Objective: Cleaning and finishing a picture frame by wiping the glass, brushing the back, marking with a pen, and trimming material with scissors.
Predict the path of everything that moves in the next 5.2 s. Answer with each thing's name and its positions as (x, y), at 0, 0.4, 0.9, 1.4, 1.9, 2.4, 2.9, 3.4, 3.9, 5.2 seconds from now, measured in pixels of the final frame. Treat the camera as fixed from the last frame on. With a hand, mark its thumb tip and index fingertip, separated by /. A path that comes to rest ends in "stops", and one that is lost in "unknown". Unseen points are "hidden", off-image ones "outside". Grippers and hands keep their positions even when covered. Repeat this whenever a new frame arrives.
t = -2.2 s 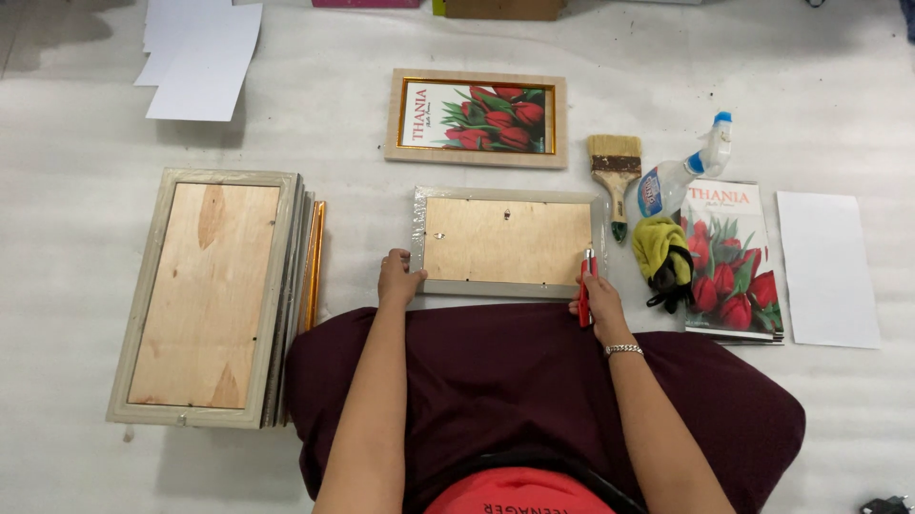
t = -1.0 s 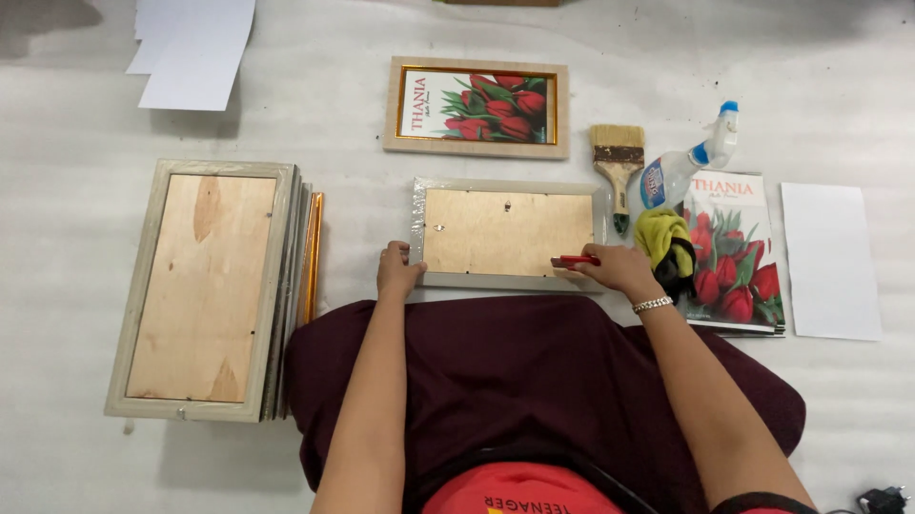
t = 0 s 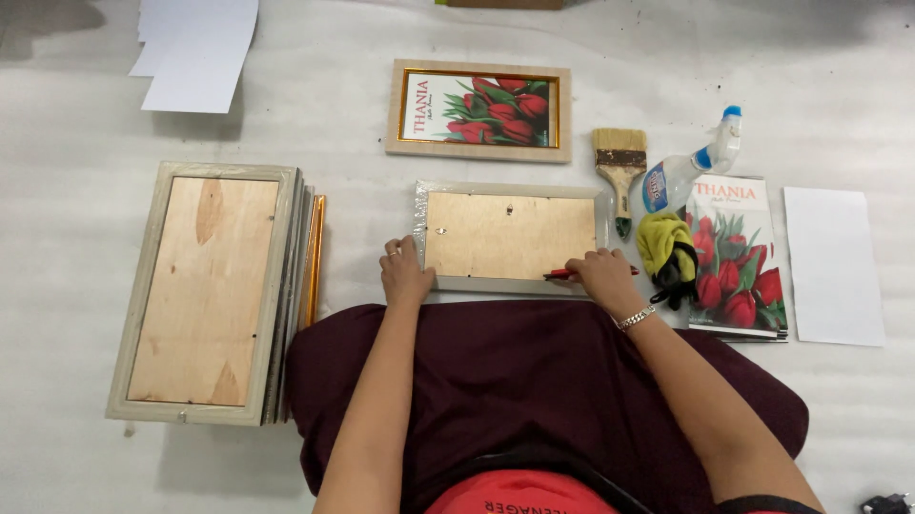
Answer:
red utility knife: (575, 273) (579, 275) (584, 279) (587, 266) (507, 276) (508, 266) (511, 271) (510, 274) (495, 265) hidden
left hand: (431, 271)/(409, 241) (466, 296)/(468, 265) (468, 292)/(472, 273) (473, 293)/(471, 273) (470, 286)/(468, 272) (470, 291)/(470, 269) (472, 295)/(469, 269) (469, 292)/(473, 272) (465, 286)/(469, 259) (431, 248)/(416, 238)
right hand: (572, 278)/(569, 269) (578, 278)/(578, 271) (568, 279)/(565, 278) (568, 264)/(564, 268) (496, 281)/(494, 275) (494, 270)/(488, 265) (498, 279)/(494, 264) (489, 276)/(483, 274) (494, 272)/(494, 262) (417, 239)/(423, 241)

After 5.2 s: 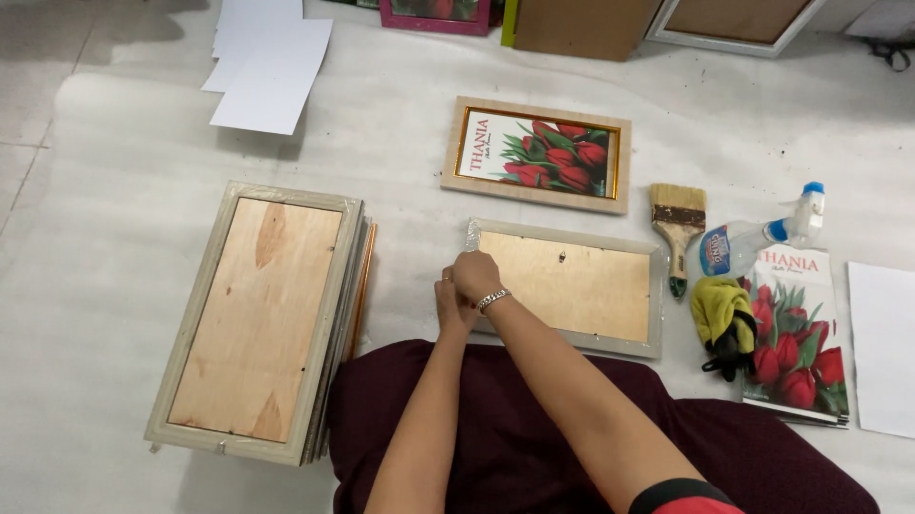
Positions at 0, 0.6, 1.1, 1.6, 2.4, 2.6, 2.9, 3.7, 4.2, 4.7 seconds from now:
red utility knife: hidden (539, 278) (541, 262) (560, 249) (631, 264) (641, 270) (625, 255) (614, 252) stops
left hand: (478, 286)/(464, 275) (492, 298)/(473, 264) (500, 306)/(471, 263) stops
right hand: (464, 276)/(469, 278) (516, 277)/(526, 257) (529, 254)/(530, 246) (525, 246)/(529, 238) (606, 265)/(606, 242) (615, 266)/(623, 251) (602, 258)/(613, 245) (599, 249)/(603, 243) (601, 251)/(605, 245) (594, 255)/(603, 248)

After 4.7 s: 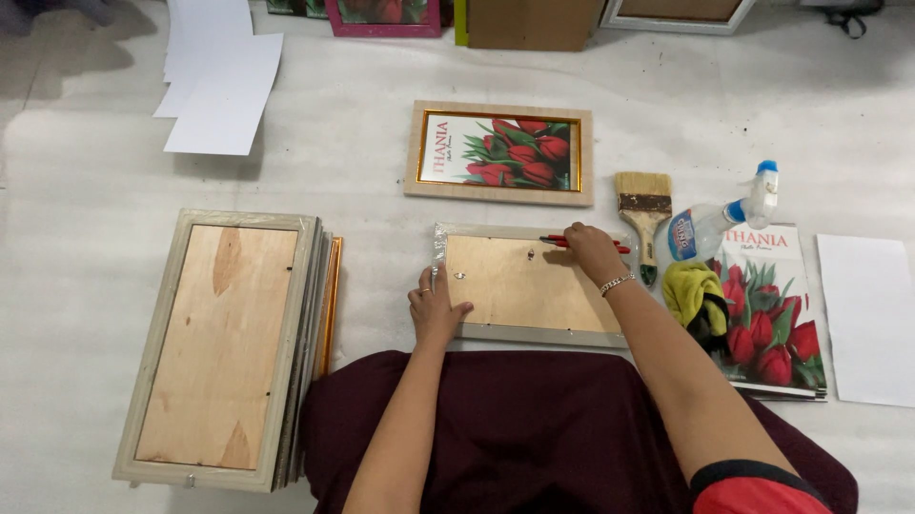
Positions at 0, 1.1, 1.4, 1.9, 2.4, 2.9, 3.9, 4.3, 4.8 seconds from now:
red utility knife: (582, 243) (629, 288) (624, 285) (631, 285) (652, 334) (621, 331) stops
left hand: (472, 306)/(441, 266) (472, 308)/(441, 269) (472, 308)/(441, 269) (471, 307)/(441, 268) (471, 305)/(458, 270) (556, 341)/(559, 308) (576, 319)/(591, 304) stops
right hand: (561, 251)/(569, 243) (617, 283)/(637, 284) (617, 289)/(634, 288) (620, 283)/(635, 286) (652, 308)/(640, 315) (617, 328)/(618, 320) (619, 337)/(631, 311) stops

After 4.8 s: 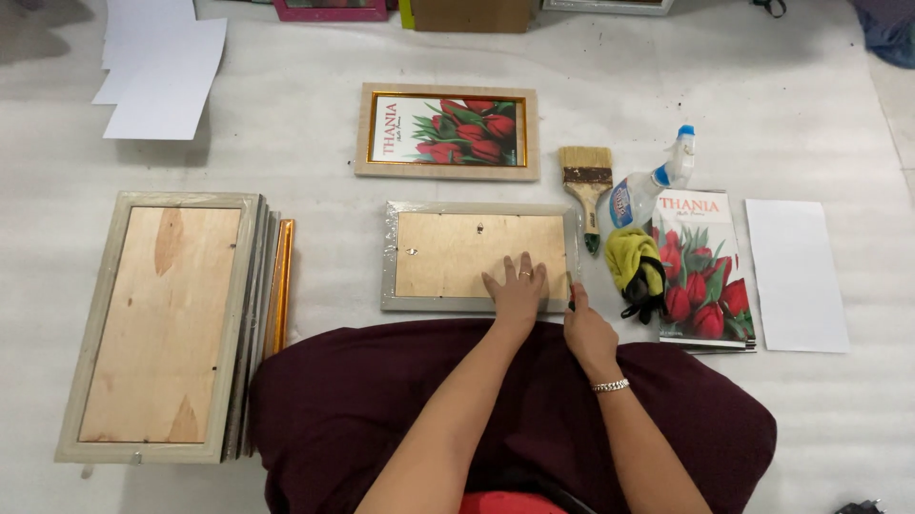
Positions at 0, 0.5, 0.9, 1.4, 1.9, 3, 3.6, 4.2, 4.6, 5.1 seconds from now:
red utility knife: (573, 300) (571, 301) (578, 313) (588, 321) (590, 318) (573, 293) (584, 303) (601, 299) (601, 296) hidden
left hand: (528, 291)/(542, 271) (528, 290)/(540, 270) (529, 292)/(542, 270) (525, 296)/(541, 268) (523, 296)/(536, 268) (528, 287)/(534, 266) (530, 286)/(534, 266) (528, 291)/(537, 262) (527, 293)/(539, 259) (524, 287)/(540, 250)
right hand: (569, 309)/(580, 286) (564, 307)/(575, 286) (564, 306)/(574, 285) (581, 302)/(580, 287) (583, 300)/(582, 286) (570, 297)/(578, 280) (576, 295)/(580, 279) (569, 265)/(582, 274) stops

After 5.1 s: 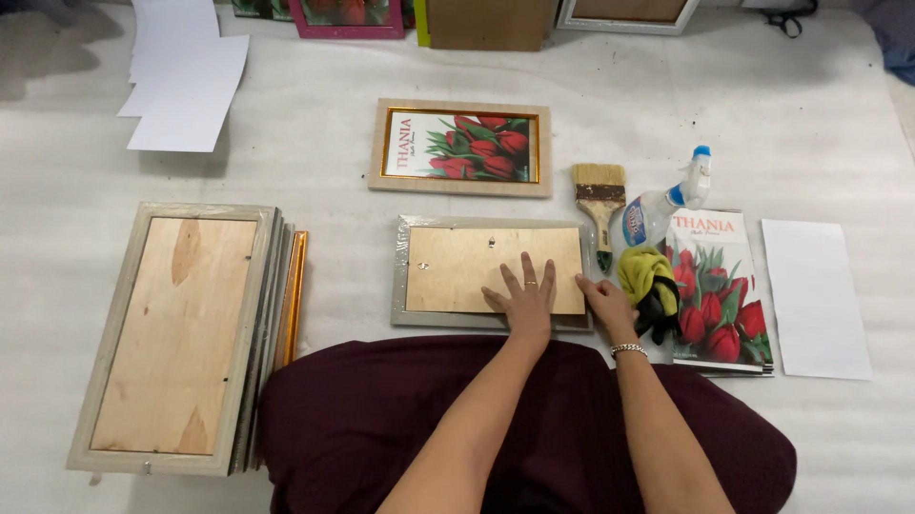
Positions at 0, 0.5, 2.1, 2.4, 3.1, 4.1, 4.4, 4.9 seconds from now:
red utility knife: hidden hidden (606, 339) (597, 337) (606, 308) (598, 315) (596, 316) (579, 330)
plywood backing board: (495, 268) (499, 268) (409, 226) (359, 253) (354, 261) stops
left hand: (533, 300)/(549, 263) (533, 299)/(550, 262) (346, 295)/(342, 299) (351, 326)/(352, 321) (388, 293)/(369, 269) (397, 297)/(378, 277) (426, 303)/(401, 279) (442, 303)/(422, 269)
right hand: (576, 276)/(588, 295) (582, 275)/(586, 295) (625, 291)/(627, 296) (614, 290)/(617, 292) (601, 301)/(611, 300) (585, 308)/(602, 301) (584, 312)/(602, 303) (568, 313)/(581, 296)

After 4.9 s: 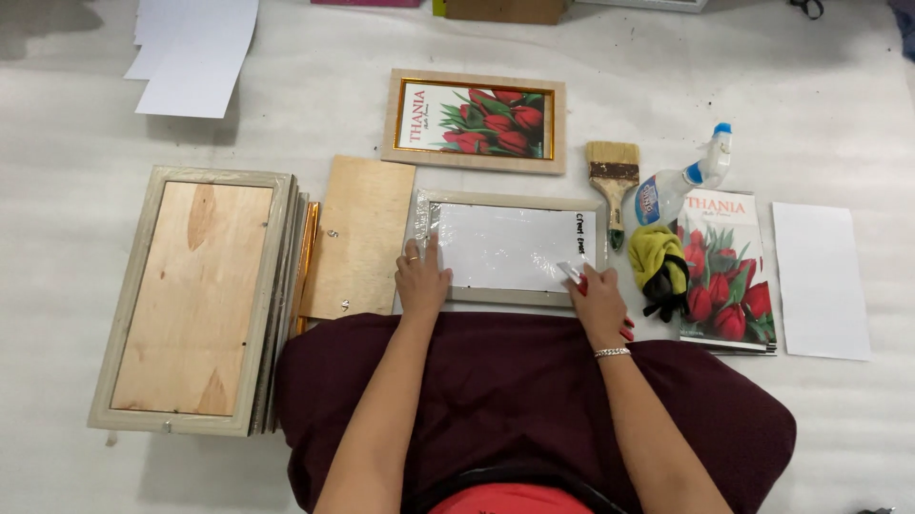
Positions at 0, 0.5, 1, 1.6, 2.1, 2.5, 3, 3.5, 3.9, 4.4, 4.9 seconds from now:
red utility knife: (590, 296) (495, 281) (592, 289) (589, 300) (581, 295) (621, 273) (635, 292) stops
clear plastic film with black writing: (515, 248) (466, 248) (356, 250) (352, 250) (359, 252) stops
white paper sheet: (515, 248) (515, 248) (515, 248) (515, 248) (495, 244) (508, 241) (508, 241) (504, 238) (595, 262) (808, 232) (822, 259)
left hand: (448, 273)/(429, 239) (480, 279)/(479, 243) (349, 250)/(345, 247) (373, 246)/(352, 251) (463, 282)/(444, 246) (464, 280)/(448, 245) (464, 280)/(450, 245) (465, 280)/(452, 245) (461, 266)/(450, 240) (439, 254)/(431, 238) (436, 251)/(431, 234)
right hand: (573, 285)/(587, 269) (483, 292)/(484, 277) (575, 292)/(584, 286) (560, 283)/(586, 270) (560, 293)/(565, 271) (601, 268)/(622, 261) (578, 269)/(590, 256) (547, 245)/(562, 244) (651, 283)/(662, 268) (813, 290)/(826, 292) (825, 301)/(837, 325)

